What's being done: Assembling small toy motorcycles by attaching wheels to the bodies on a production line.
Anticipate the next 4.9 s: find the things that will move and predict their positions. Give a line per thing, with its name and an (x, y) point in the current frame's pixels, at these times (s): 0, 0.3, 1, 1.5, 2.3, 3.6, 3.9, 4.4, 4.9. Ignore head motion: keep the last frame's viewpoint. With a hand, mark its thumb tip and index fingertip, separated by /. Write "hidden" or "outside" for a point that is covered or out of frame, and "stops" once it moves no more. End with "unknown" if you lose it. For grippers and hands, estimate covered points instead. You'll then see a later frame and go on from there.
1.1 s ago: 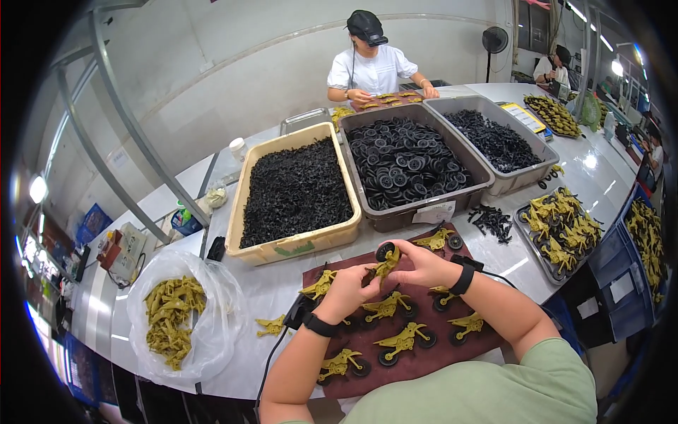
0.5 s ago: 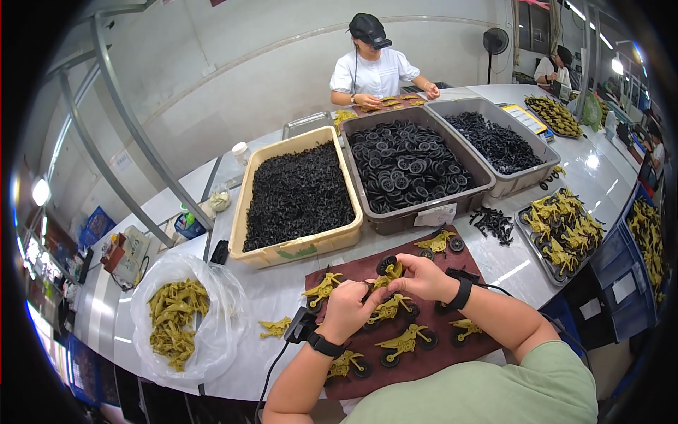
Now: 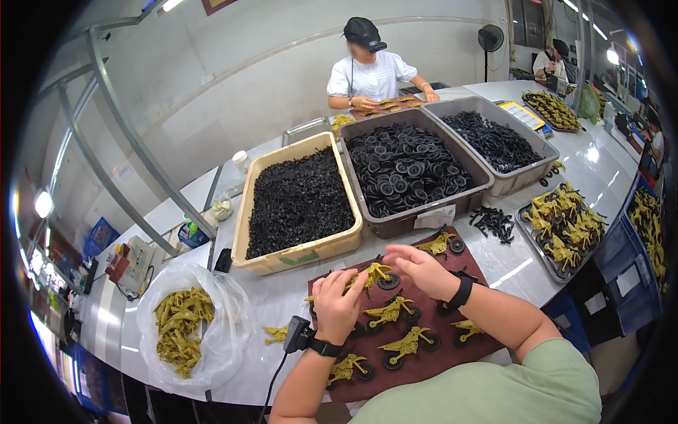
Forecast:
yellow toy motorcycle with black wheels: (378, 275) (375, 277) (366, 277) (373, 278) hidden (404, 257) stops
yellow toy motorcycle with black wheels: (438, 245) (438, 245) (438, 245) (438, 245) (438, 245) (425, 253) (425, 253) (425, 255) (427, 248)
yellow plastic motorcycle body half: (278, 334) (278, 334) (278, 334) (286, 332) (440, 233) (453, 231) (453, 232) (453, 233) (460, 224)
left hand: (359, 294)/(363, 275) (371, 289)/(344, 256) (349, 287)/(346, 272) (284, 344)/(278, 328) (415, 270)/(417, 254) (430, 260)/(425, 245) (430, 260)/(426, 245) (430, 261)/(427, 249) (426, 256)/(426, 245)
right hand: (393, 264)/(384, 257) (384, 277)/(377, 264) (376, 271)/(373, 264) (382, 256)/(388, 241) (413, 247)/(405, 250) (447, 247)/(448, 241) (447, 249)/(448, 244) (449, 249)/(449, 245) (457, 246)/(447, 225)

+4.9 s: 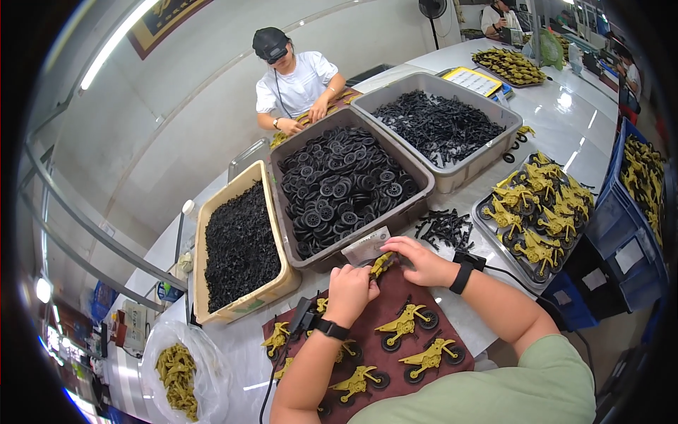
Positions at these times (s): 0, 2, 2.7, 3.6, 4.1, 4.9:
yellow toy motorcycle with black wheels: (381, 264) (390, 281) (383, 321) (386, 327) (406, 288) (400, 310)
yellow plastic motorcycle body half: (380, 263) (387, 288) (360, 348) (372, 357) (395, 314) (407, 325)
left hand: (371, 283)/(368, 271) (385, 306)/(371, 283) (350, 344)/(350, 330) (359, 343)/(364, 335) (363, 337)/(362, 324) (396, 347)/(389, 320)
right hand: (405, 265)/(386, 247) (396, 292)/(384, 275) (385, 339)/(368, 308) (390, 319)/(379, 318) (409, 281)/(407, 274) (402, 331)/(401, 295)

